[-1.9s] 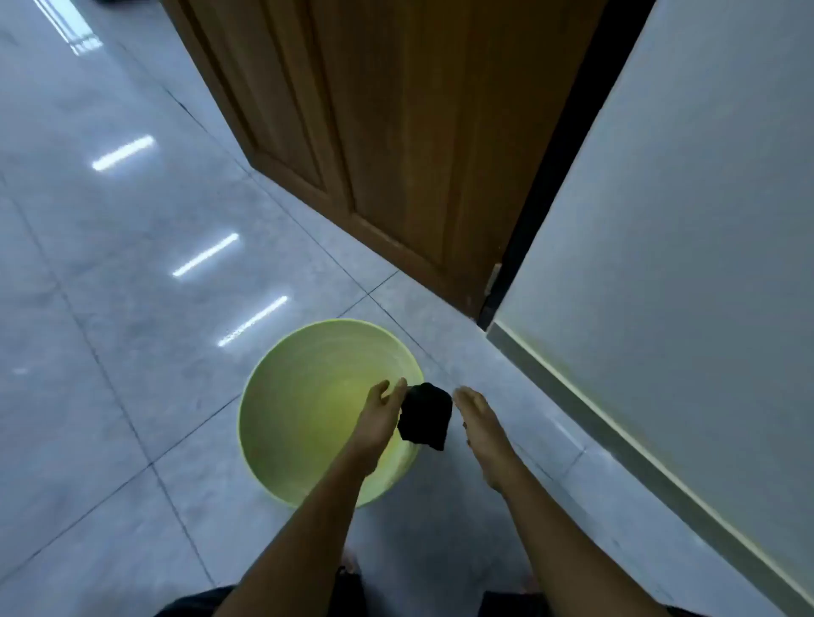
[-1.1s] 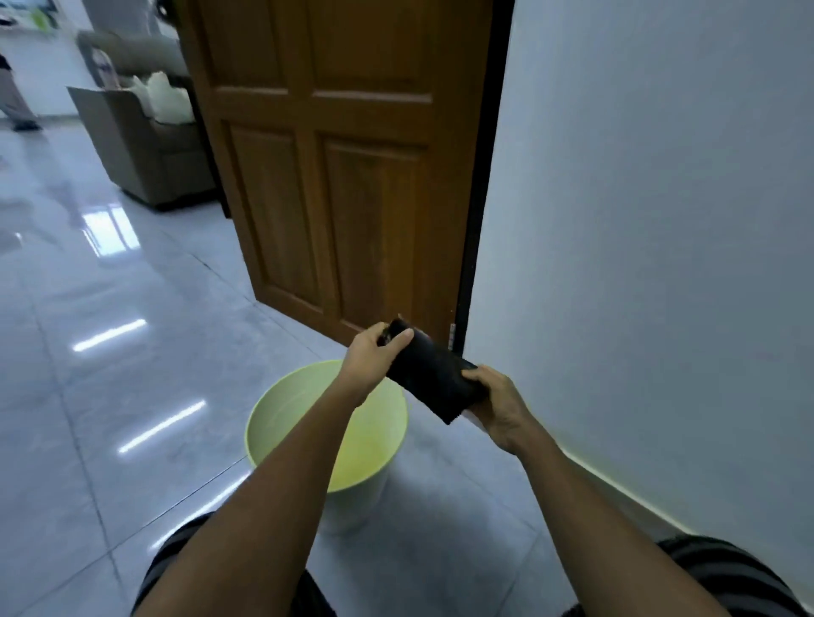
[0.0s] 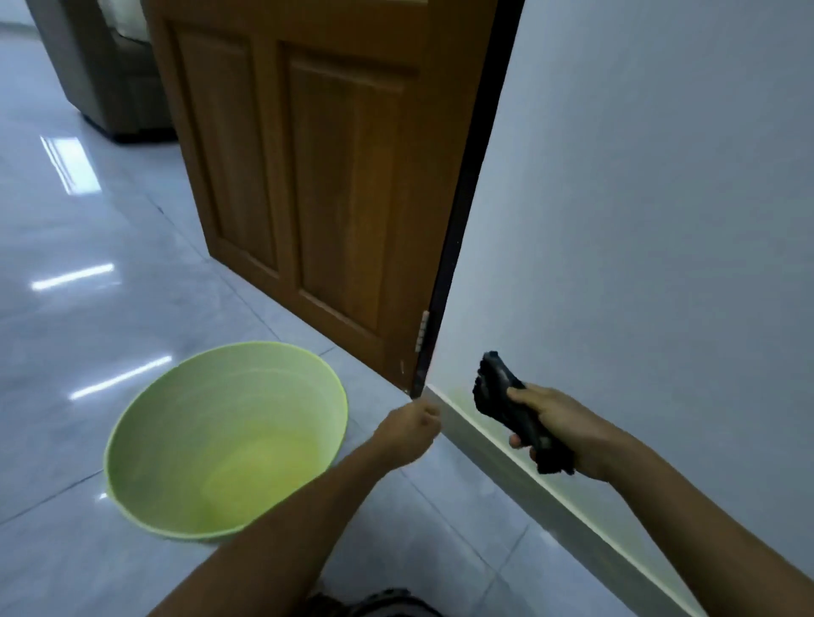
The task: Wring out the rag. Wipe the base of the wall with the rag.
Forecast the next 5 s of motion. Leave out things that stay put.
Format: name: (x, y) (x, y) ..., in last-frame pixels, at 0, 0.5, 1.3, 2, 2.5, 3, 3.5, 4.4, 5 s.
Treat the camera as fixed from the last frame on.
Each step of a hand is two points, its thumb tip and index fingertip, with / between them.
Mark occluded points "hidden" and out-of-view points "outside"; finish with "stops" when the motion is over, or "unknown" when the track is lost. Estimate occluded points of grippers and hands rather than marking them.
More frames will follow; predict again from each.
black rag: (519, 413) (431, 407) (434, 404) (432, 405) (464, 447) (484, 467) (479, 449) (553, 522) (556, 522)
left hand: (438, 416)/(435, 414) (405, 481)/(395, 453) (411, 484)/(399, 455) (413, 486)/(401, 457) (411, 486)/(400, 458) (414, 484)/(402, 454) (461, 515)/(447, 474) (459, 516)/(447, 476) (470, 524)/(464, 487)
right hand: (509, 388)/(492, 389) (429, 419)/(418, 404) (431, 420)/(422, 407) (424, 413)/(419, 402) (471, 457)/(473, 451) (488, 481)/(482, 466) (477, 460)/(472, 448) (567, 535)/(566, 528) (562, 534)/(562, 533)

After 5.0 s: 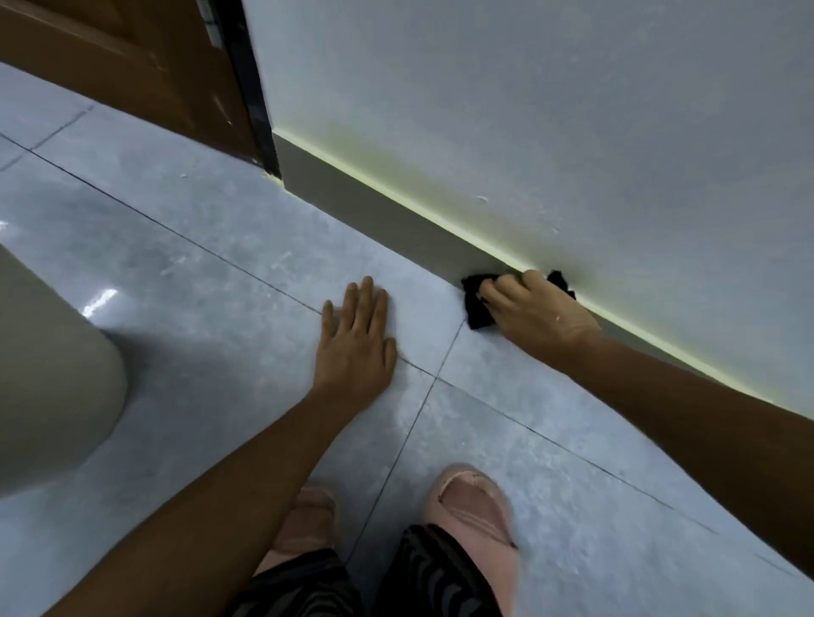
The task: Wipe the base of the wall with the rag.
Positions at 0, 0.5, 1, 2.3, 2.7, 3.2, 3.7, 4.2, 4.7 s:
black rag: (511, 296) (496, 286) (528, 292) (623, 346) (624, 366) (597, 342) (714, 390) (726, 427) (670, 395)
left hand: (393, 332)/(378, 284) (465, 370)/(450, 313) (465, 368)/(450, 311) (517, 419)/(509, 352) (517, 418)/(508, 350) (517, 418)/(507, 349) (592, 470)/(590, 401) (591, 475)/(593, 402) (586, 476)/(592, 403)
right hand: (520, 310)/(517, 307) (500, 308)/(481, 288) (532, 308)/(514, 292) (639, 347)/(612, 334) (646, 386)/(627, 377) (605, 358)/(583, 352) (733, 388)/(687, 372) (745, 449)/(725, 443) (685, 427)/(671, 421)

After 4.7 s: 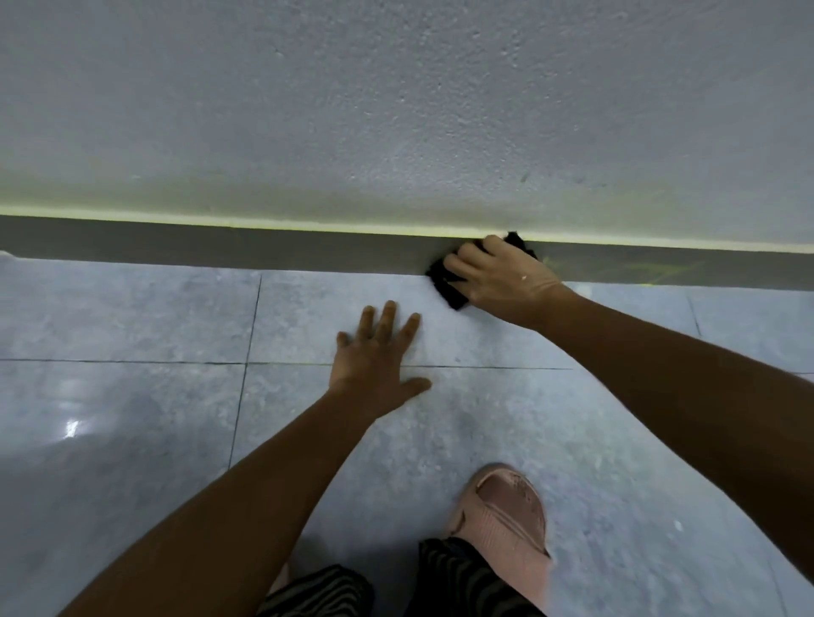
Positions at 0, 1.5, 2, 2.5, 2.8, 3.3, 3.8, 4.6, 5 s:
black rag: (474, 267) (569, 267) (676, 264) (716, 270) (673, 287) (704, 276) (702, 274) (662, 294) (704, 293)
left hand: (430, 375)/(414, 308) (499, 372)/(477, 310) (557, 381)/(545, 311) (572, 375)/(570, 309) (582, 375)/(572, 308) stops
right hand: (496, 288)/(488, 289) (575, 255)/(608, 261) (688, 257)/(713, 264) (725, 262)/(746, 263) (689, 276)/(688, 273) (718, 275)/(723, 273) (708, 264)/(710, 255) (673, 279)/(665, 274) (712, 280)/(708, 278)

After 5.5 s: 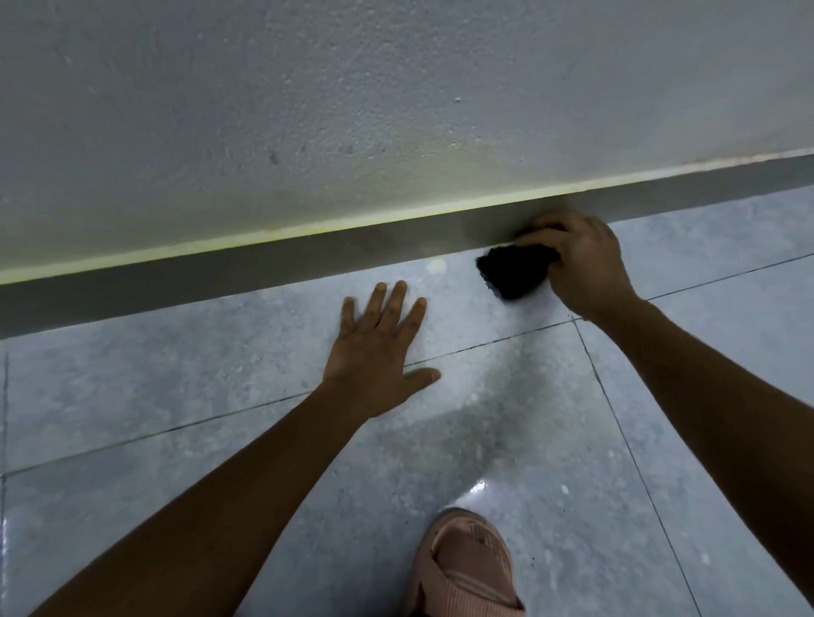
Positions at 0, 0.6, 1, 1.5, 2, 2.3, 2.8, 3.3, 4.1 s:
black rag: (521, 268) (535, 260) (508, 264) (472, 275) (411, 302) (489, 269) (347, 322) (367, 319) (215, 327)
left hand: (439, 363)/(421, 291) (372, 363)/(330, 294) (366, 364)/(331, 293) (355, 366)/(321, 294) (303, 372)/(256, 302) (252, 381)/(197, 317) (254, 377)/(198, 317) (161, 426)/(84, 364) (150, 428)/(75, 364)
right hand: (566, 264)/(525, 238) (495, 254)/(568, 233) (470, 264)/(543, 235) (433, 285)/(504, 243) (378, 318)/(432, 259) (457, 263)/(523, 244) (325, 345)/(358, 276) (317, 319)/(367, 270) (249, 362)/(207, 308)

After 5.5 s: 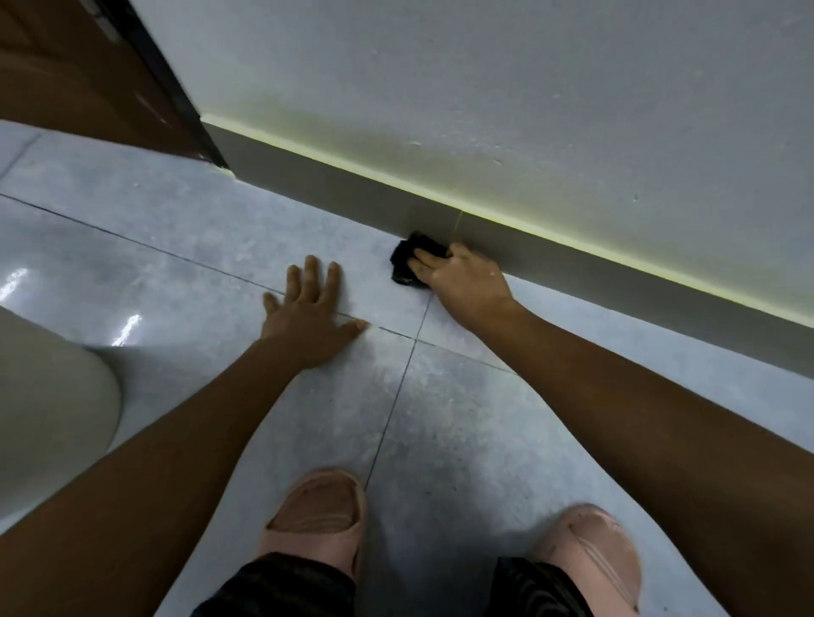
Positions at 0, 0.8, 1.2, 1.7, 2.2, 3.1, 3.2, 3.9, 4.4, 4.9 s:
black rag: (420, 261) (394, 252) (364, 239) (338, 231) (268, 207) (284, 213) (277, 210) (423, 317) (573, 371) (647, 365)
left hand: (365, 318)/(333, 259) (354, 309)/(320, 256) (292, 298)/(245, 253) (245, 284)/(182, 249) (242, 289)/(181, 249) (259, 301)/(185, 252) (260, 301)/(186, 252) (364, 342)/(341, 289) (421, 382)/(404, 321) (450, 369)/(440, 317)
right hand: (441, 266)/(401, 240) (429, 264)/(387, 239) (391, 261)/(356, 228) (354, 241)/(332, 219) (286, 221)/(265, 195) (305, 234)/(278, 216) (291, 218)/(265, 198) (447, 350)/(417, 316) (584, 416)/(570, 357) (676, 396)/(643, 349)

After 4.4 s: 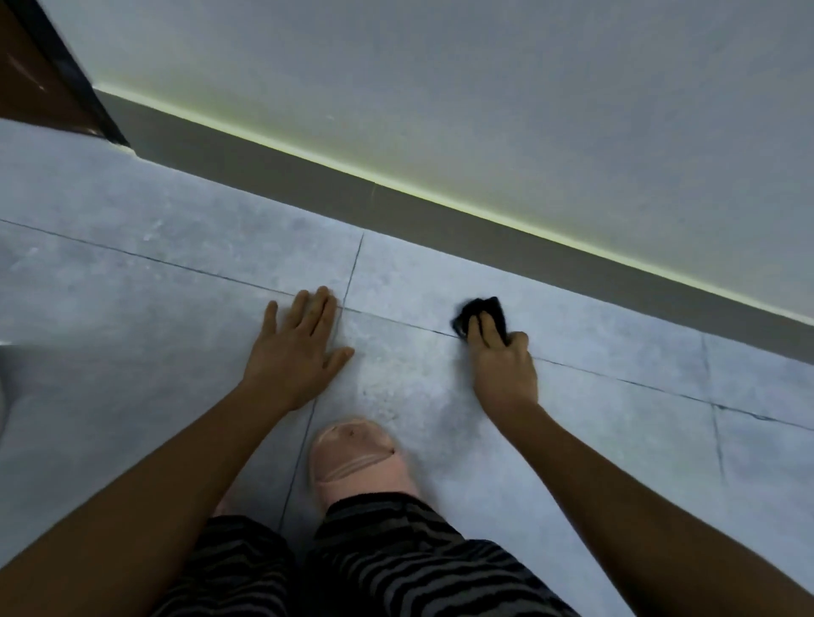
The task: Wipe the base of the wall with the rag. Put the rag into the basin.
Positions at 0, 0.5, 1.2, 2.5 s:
black rag: (481, 323) (537, 314) hidden outside
left hand: (349, 344)/(329, 290) (375, 330)/(363, 285) unknown
right hand: (492, 360)/(478, 312) (560, 336)/(534, 302) unknown

